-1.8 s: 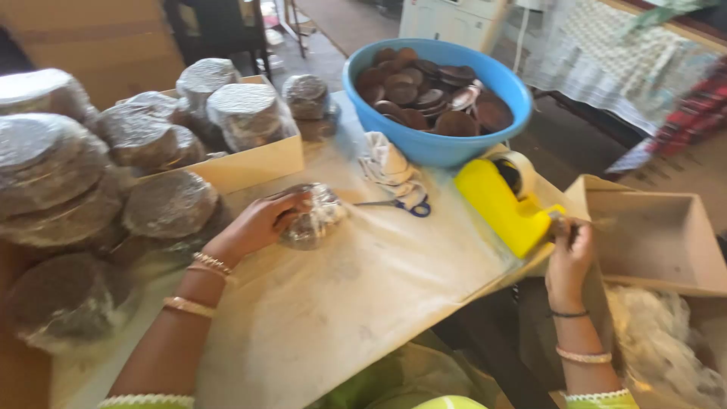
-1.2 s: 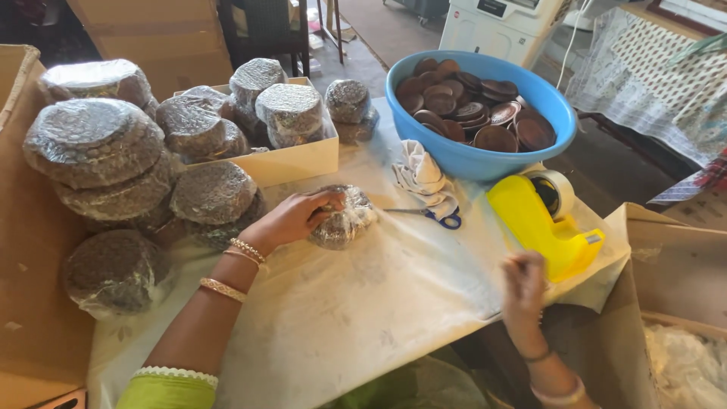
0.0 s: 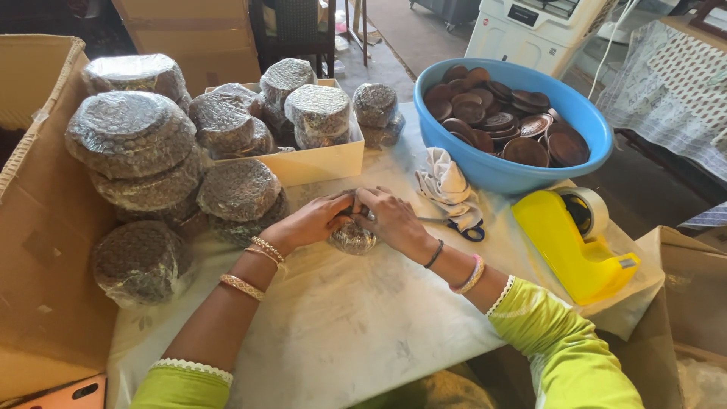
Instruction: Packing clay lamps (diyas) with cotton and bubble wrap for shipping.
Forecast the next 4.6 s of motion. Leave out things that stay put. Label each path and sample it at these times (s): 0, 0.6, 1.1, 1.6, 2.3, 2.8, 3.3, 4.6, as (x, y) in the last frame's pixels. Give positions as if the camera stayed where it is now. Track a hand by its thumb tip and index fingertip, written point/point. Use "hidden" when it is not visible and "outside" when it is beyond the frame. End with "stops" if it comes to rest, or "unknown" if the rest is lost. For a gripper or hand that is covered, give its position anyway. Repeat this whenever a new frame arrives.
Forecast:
bubble-wrapped bundle of clay lamps: (353, 228) (352, 227) (355, 227) (356, 226) (362, 227) stops
left hand: (346, 222)/(356, 203) (349, 211)/(353, 197) (353, 222)/(355, 197) (348, 210)/(346, 191) (357, 213)/(358, 206) (359, 230)/(363, 206) (364, 235)/(363, 208) (350, 254)/(364, 209)
right hand: (356, 220)/(362, 208) (355, 222)/(361, 193) (364, 224)/(365, 196) (362, 210)/(363, 198) (361, 213)/(361, 202) (361, 213)/(358, 205) (383, 217)/(371, 204) (365, 210)/(368, 197)

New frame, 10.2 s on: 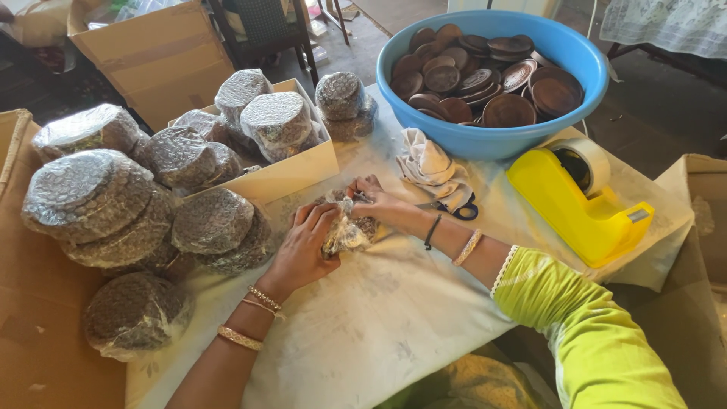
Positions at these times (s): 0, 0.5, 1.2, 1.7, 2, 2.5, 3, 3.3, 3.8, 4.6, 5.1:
left hand: (337, 257)/(337, 210) (337, 257)/(339, 210) (337, 259)/(338, 211) (336, 257)/(338, 211) (337, 258)/(339, 211) (338, 258)/(339, 212) (337, 259)/(337, 211) (339, 258)/(339, 211) (340, 258)/(339, 209) (340, 258)/(338, 209) (318, 235)/(318, 202)

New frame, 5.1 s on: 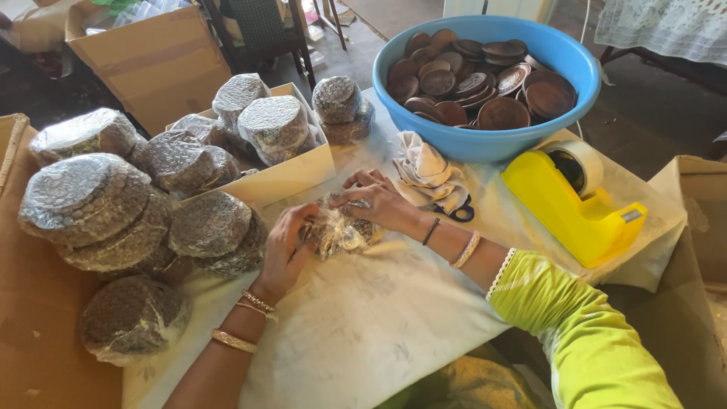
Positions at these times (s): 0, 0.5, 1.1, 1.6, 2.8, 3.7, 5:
left hand: (314, 238)/(314, 205) (334, 253)/(335, 215) (333, 247)/(334, 217) (329, 243)/(331, 225) (344, 245)/(337, 211) stops
right hand: (348, 217)/(333, 206) (347, 216)/(334, 205) (354, 220)/(335, 208) (352, 220)/(330, 211) (353, 212)/(338, 206) (421, 204)/(412, 191) (619, 183)/(621, 186)

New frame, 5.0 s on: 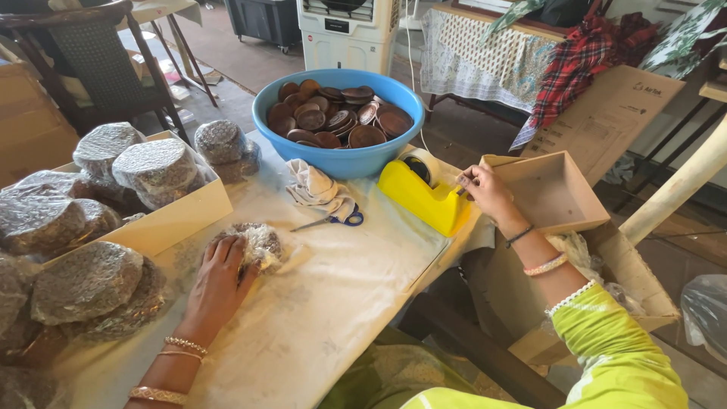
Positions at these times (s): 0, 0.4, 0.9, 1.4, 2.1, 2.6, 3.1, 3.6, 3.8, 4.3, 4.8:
strip of clear tape: (459, 178) (462, 185) (469, 187) (475, 195) (473, 195) (451, 243) (255, 227) (240, 233) (238, 232) (242, 233) hidden
left hand: (256, 264)/(242, 238) (255, 265)/(242, 238) (255, 264)/(241, 238) (256, 262)/(243, 237) (255, 266)/(241, 237) (256, 266)/(242, 240) (257, 269)/(243, 240) (258, 270)/(243, 242) (258, 270)/(246, 244) (259, 268)/(234, 238) (265, 291)/(244, 235)
right hand: (458, 178)/(460, 181) (465, 181)/(463, 182) (471, 186)/(478, 178) (473, 195)/(475, 197) (474, 196)/(477, 197) (451, 244)/(455, 242) (255, 224)/(260, 219) (243, 234)/(240, 228) (242, 235)/(240, 228) (244, 240)/(237, 219) (253, 228)/(241, 223)

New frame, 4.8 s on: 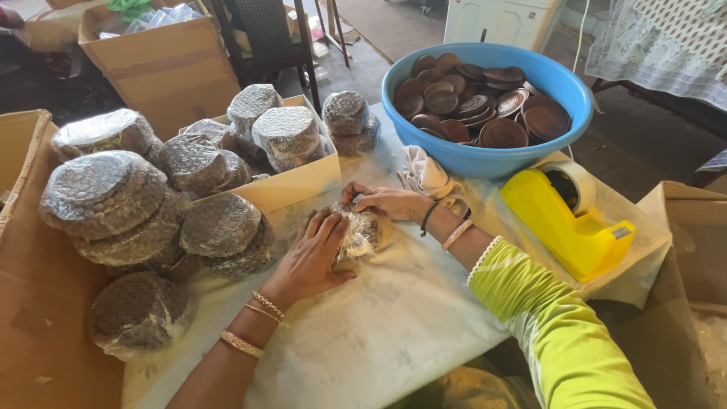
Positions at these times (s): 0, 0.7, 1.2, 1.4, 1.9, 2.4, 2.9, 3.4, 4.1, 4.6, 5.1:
bubble-wrapped bundle of clay lamps: (353, 232) (326, 225) (335, 228) (332, 230) (332, 230) (333, 213) (332, 206) (333, 204) (316, 115) (362, 46) (371, 54)
left hand: (353, 276)/(345, 218) (292, 218)/(304, 213) (316, 228)/(307, 208) (315, 233)/(305, 206) (315, 232)/(309, 205) (315, 226)/(302, 203) (306, 222)/(295, 204) (312, 228)/(296, 206) (303, 198)/(291, 177) (373, 118)/(361, 95) (375, 105)/(339, 84)
right hand: (355, 210)/(344, 203) (344, 189)/(329, 202) (338, 189)/(328, 203) (336, 191)/(326, 202) (338, 189)/(331, 195) (352, 175)/(346, 181) (341, 189)/(340, 177) (356, 177)/(347, 181) (352, 120)/(349, 104) (387, 50)/(388, 34) (391, 55)/(403, 47)

